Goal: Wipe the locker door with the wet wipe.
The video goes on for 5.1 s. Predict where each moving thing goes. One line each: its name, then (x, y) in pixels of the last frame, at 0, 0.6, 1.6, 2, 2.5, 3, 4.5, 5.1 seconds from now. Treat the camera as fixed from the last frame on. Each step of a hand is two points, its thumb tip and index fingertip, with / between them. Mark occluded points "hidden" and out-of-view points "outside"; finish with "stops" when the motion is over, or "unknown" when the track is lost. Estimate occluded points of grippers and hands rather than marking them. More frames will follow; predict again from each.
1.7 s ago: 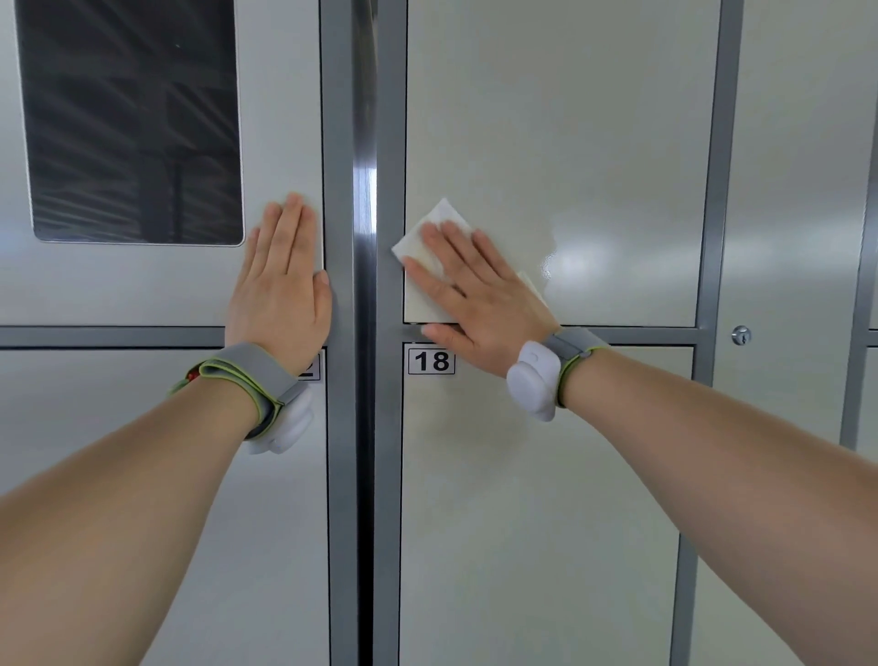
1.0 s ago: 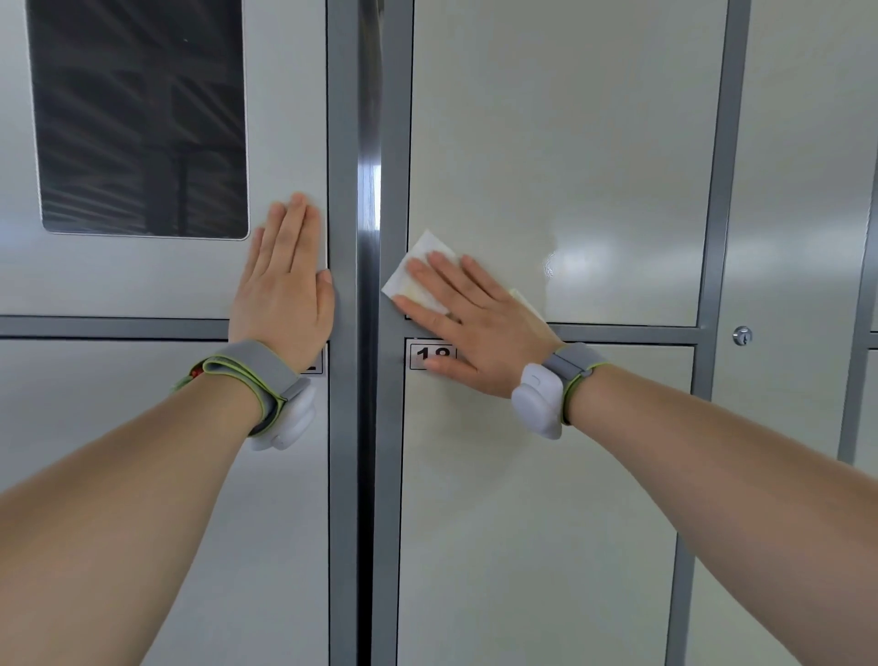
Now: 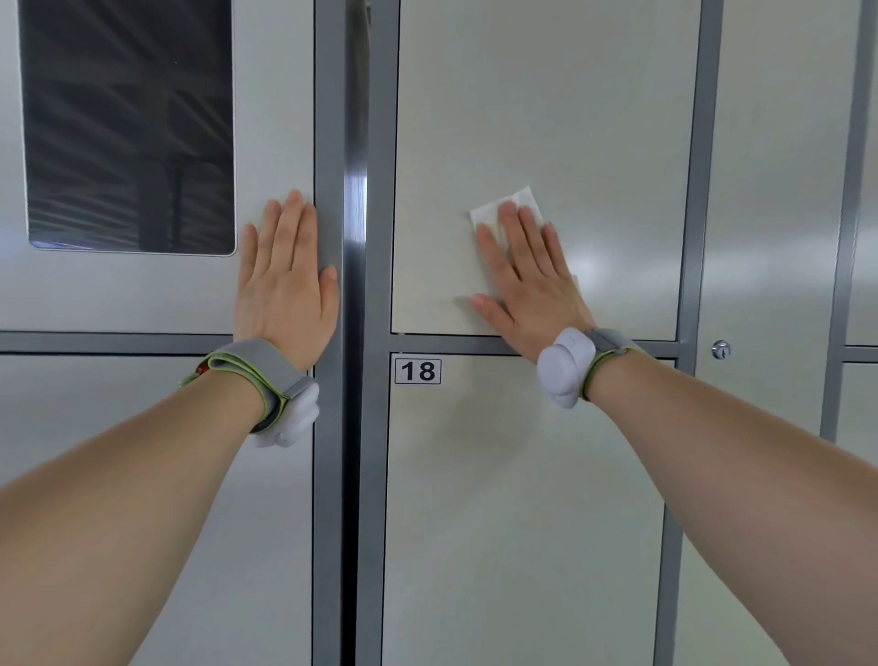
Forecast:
white wet wipe: (519, 244) (526, 230) (536, 268) (572, 199) (598, 230) (589, 273) (626, 209) (638, 219)
left hand: (323, 264)/(300, 205) (376, 250)/(356, 194) (375, 250)/(354, 196) (375, 250)/(355, 197) (378, 252)/(362, 194) (382, 250)/(366, 198) (417, 219)/(383, 159) (417, 219)/(384, 160)
right hand: (471, 285)/(486, 227) (477, 273)/(491, 213) (496, 315)/(494, 256) (518, 229)/(537, 169) (545, 265)/(567, 203) (542, 319)/(542, 260) (573, 237)/(597, 180) (583, 242)/(610, 183)

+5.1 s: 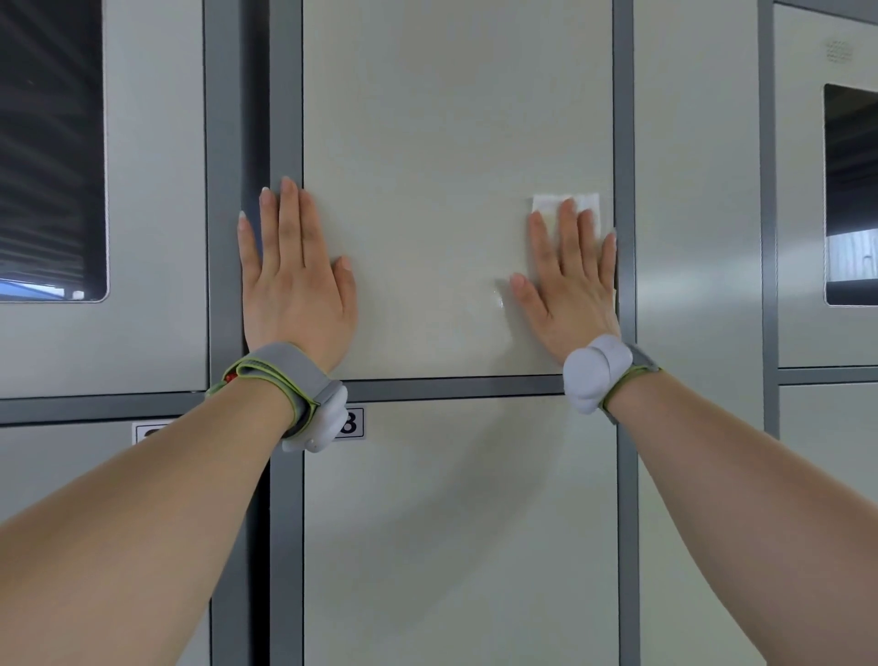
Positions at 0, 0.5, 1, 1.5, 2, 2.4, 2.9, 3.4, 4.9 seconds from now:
white wet wipe: (568, 247) (590, 240) (608, 272) (607, 337) (618, 384) (613, 387) (611, 406) (592, 433) (517, 410)
left hand: (332, 252)/(292, 189) (332, 253)/(292, 189) (333, 255)/(293, 191) (331, 256)/(291, 192) (346, 289)/(313, 228) (348, 306)/(315, 244) (350, 316)/(320, 255) (349, 318)/(319, 256) (344, 321)/(323, 264)
right hand: (513, 272)/(539, 211) (530, 257)/(564, 202) (542, 295)/(585, 237) (540, 356)/(585, 300) (548, 396)/(598, 343) (545, 379)/(601, 326) (549, 390)/(602, 340) (528, 428)/(577, 375) (454, 420)/(496, 362)

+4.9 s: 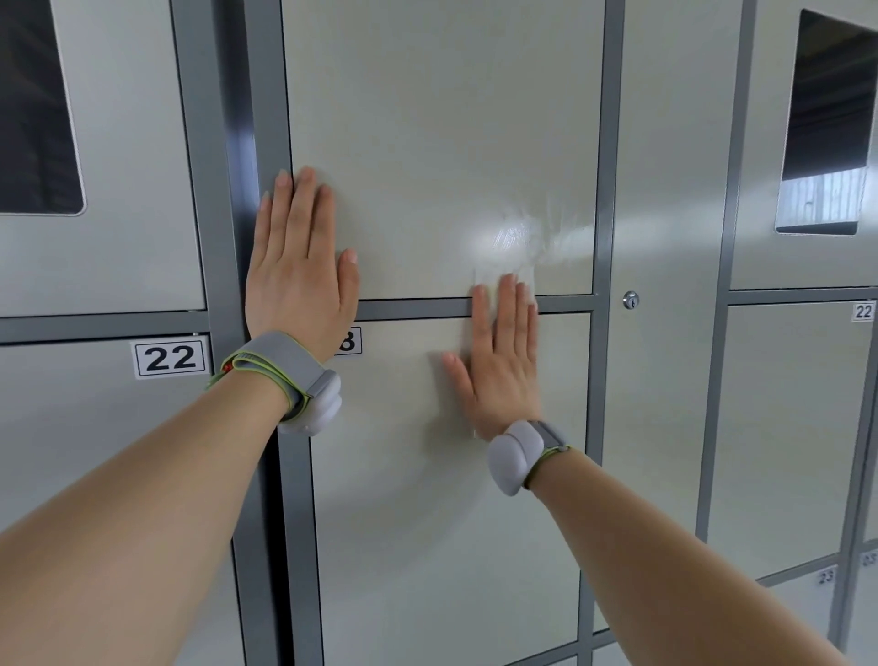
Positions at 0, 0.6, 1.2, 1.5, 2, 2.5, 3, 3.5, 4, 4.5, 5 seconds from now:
white wet wipe: (503, 327) (484, 331) (479, 335) (504, 340) (464, 333) (429, 339) (423, 338) (394, 321) (389, 318) (379, 326) (367, 365)
left hand: (339, 239)/(313, 180) (335, 242)/(316, 187) (287, 282)/(264, 212) (273, 296)/(247, 229) (271, 296)/(249, 231) (266, 296)/(251, 237) (255, 299)/(233, 229) (196, 315)/(171, 248) (192, 316)/(171, 251) (186, 319)/(173, 257) (182, 334)/(172, 270)
right hand: (447, 337)/(483, 285) (423, 348)/(466, 293) (414, 345)/(462, 293) (444, 326)/(501, 284) (401, 347)/(444, 288) (372, 365)/(403, 299) (355, 348)/(399, 289) (322, 331)/(372, 272) (315, 320)/(372, 264) (309, 335)/(354, 275) (314, 397)/(335, 330)

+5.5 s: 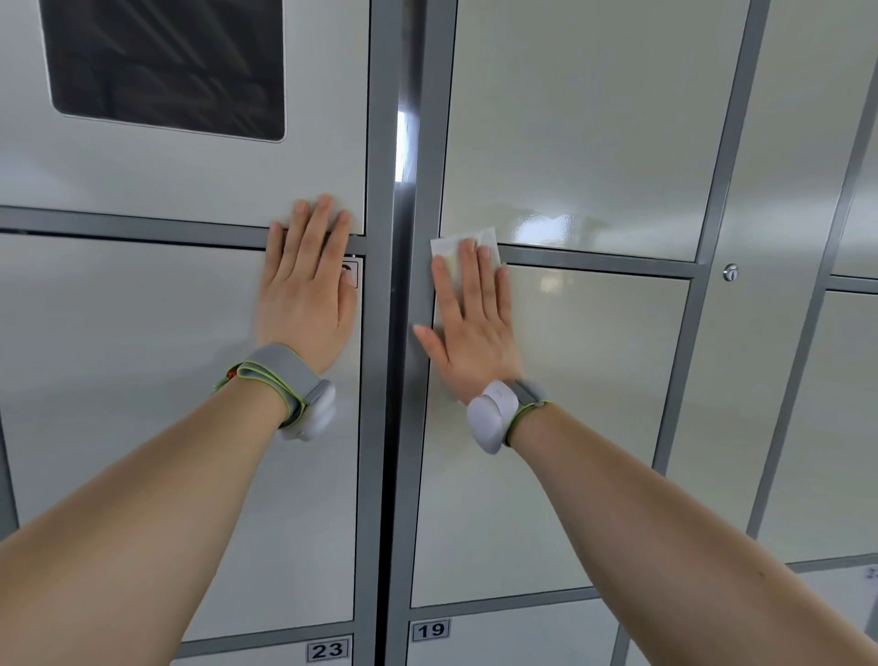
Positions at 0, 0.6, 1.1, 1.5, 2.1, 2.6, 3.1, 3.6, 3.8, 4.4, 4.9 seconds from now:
white wet wipe: (471, 288) (461, 294) (479, 311) (467, 360) (469, 371) (475, 369) (494, 374) (537, 366) (532, 383) (563, 370) (577, 354)
left hand: (342, 263)/(336, 208) (341, 278)/(336, 219) (340, 280)/(336, 223) (337, 282)/(334, 223) (336, 282)/(334, 225) (337, 283)/(335, 226) (337, 282)/(334, 225) (340, 281)/(335, 224) (351, 286)/(336, 228) (425, 320)/(408, 262) (422, 320)/(408, 261)
right hand: (417, 311)/(442, 256) (407, 321)/(433, 262) (425, 320)/(455, 272) (422, 392)/(435, 333) (420, 404)/(438, 345) (426, 393)/(451, 338) (443, 392)/(472, 339) (486, 370)/(523, 321) (481, 393)/(518, 343) (513, 372)/(554, 330) (532, 340)/(577, 311)

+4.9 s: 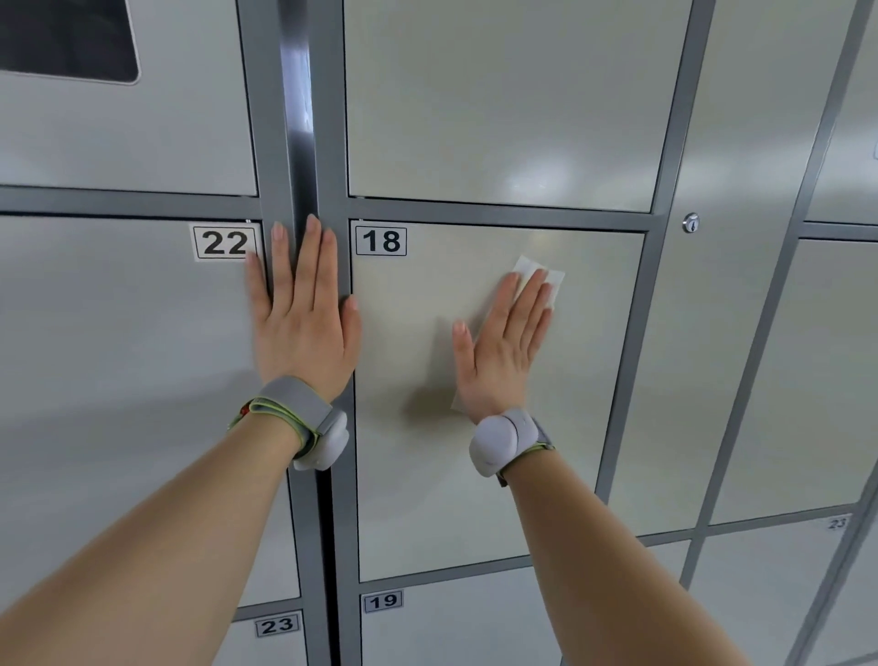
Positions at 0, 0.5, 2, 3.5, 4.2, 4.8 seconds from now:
white wet wipe: (516, 321) (543, 322) (590, 330) (600, 314) (580, 337) (540, 334)
right hand: (463, 308)/(519, 274) (496, 298)/(554, 272) (554, 301)/(604, 283) (556, 288)/(610, 267) (537, 315)/(591, 294) (499, 306)/(560, 286)

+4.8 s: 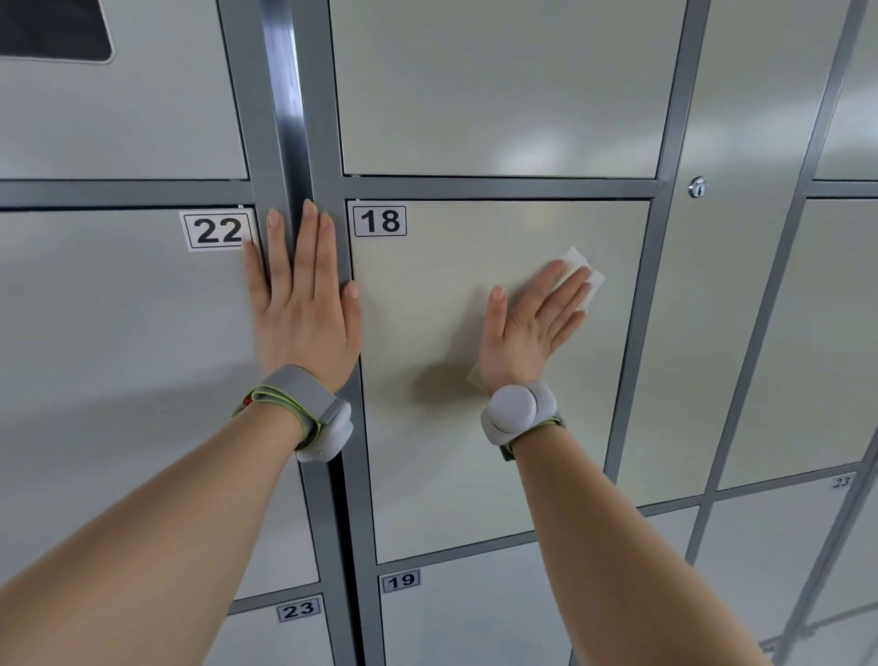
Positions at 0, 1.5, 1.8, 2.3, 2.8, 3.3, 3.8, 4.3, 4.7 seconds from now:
white wet wipe: (546, 312) (510, 330) (510, 338) (496, 340) (502, 354) (481, 388) (450, 385) (429, 363) (432, 391)
left hand: (343, 274)/(314, 208) (342, 279)/(317, 213) (342, 280)/(315, 211) (341, 281)/(316, 213) (313, 316)/(289, 245) (312, 327)/(286, 260) (311, 329)/(289, 261) (306, 329)/(289, 263) (304, 332)/(288, 263)
right hand: (503, 285)/(565, 261) (461, 321)/(519, 293) (459, 324)/(524, 302) (448, 340)/(501, 305) (511, 395)/(499, 313) (473, 395)/(493, 339) (441, 384)/(456, 330) (413, 364)/(432, 304) (419, 390)/(438, 331)

